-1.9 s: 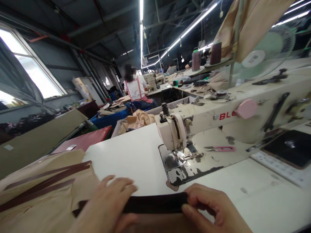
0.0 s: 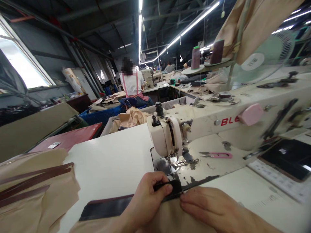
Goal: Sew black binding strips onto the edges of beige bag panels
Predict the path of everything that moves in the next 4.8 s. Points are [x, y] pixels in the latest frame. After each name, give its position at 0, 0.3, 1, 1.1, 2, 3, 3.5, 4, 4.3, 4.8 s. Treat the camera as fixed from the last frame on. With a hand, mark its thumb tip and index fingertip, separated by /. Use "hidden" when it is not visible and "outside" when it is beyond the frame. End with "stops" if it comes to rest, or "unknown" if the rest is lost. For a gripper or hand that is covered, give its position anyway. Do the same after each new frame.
beige bag panel with black binding: [158, 224] [149, 210] [149, 200] [148, 200] [132, 212] [128, 210] [127, 209] [125, 185] [126, 180] [127, 171]
left hand: [170, 186]/[167, 193] [166, 172]/[166, 176] [164, 166]/[165, 166] [164, 165]/[165, 165] [187, 229]/[178, 199] unknown
right hand: [196, 212]/[180, 208] [180, 182]/[175, 187] [180, 172]/[173, 178] [180, 173]/[173, 178] [196, 223]/[193, 203] [211, 221]/[200, 215] unknown

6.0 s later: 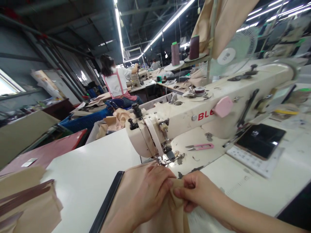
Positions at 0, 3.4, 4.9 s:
beige bag panel with black binding: [138, 207] [137, 231] [124, 169]
left hand: [169, 180]/[177, 178] outside/[124, 217] [153, 201]/[161, 180]

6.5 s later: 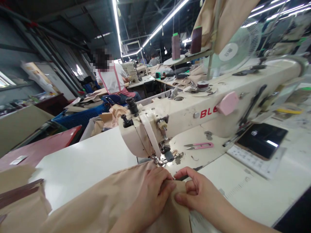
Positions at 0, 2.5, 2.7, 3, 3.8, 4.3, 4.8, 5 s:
beige bag panel with black binding: [119, 202] [104, 198] [105, 193] [102, 183] [105, 168] [101, 173] stops
left hand: [173, 183]/[173, 188] [161, 196]/[164, 194] [158, 186]/[160, 188] [157, 178]/[160, 173] [152, 173]/[159, 170] stops

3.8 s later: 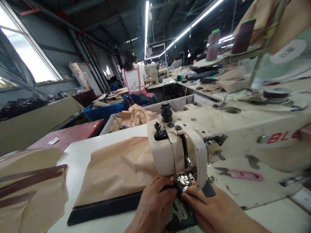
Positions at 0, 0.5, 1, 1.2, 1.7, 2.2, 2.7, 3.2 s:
beige bag panel with black binding: [121, 175] [117, 179] [118, 177] [117, 178] [117, 179] [117, 180] [123, 167] [119, 170]
left hand: [173, 196]/[182, 194] [174, 195]/[181, 193] [174, 195]/[182, 195] [175, 193]/[181, 194] [175, 194]/[184, 195] [174, 193]/[181, 193] [172, 183]/[175, 187] [168, 182]/[175, 186]
right hand: [201, 202]/[185, 204] [197, 204]/[185, 202] [197, 204]/[184, 203] [197, 204]/[186, 204] [198, 204]/[186, 203] [204, 205]/[185, 200] [201, 204]/[181, 190] [199, 205]/[181, 196]

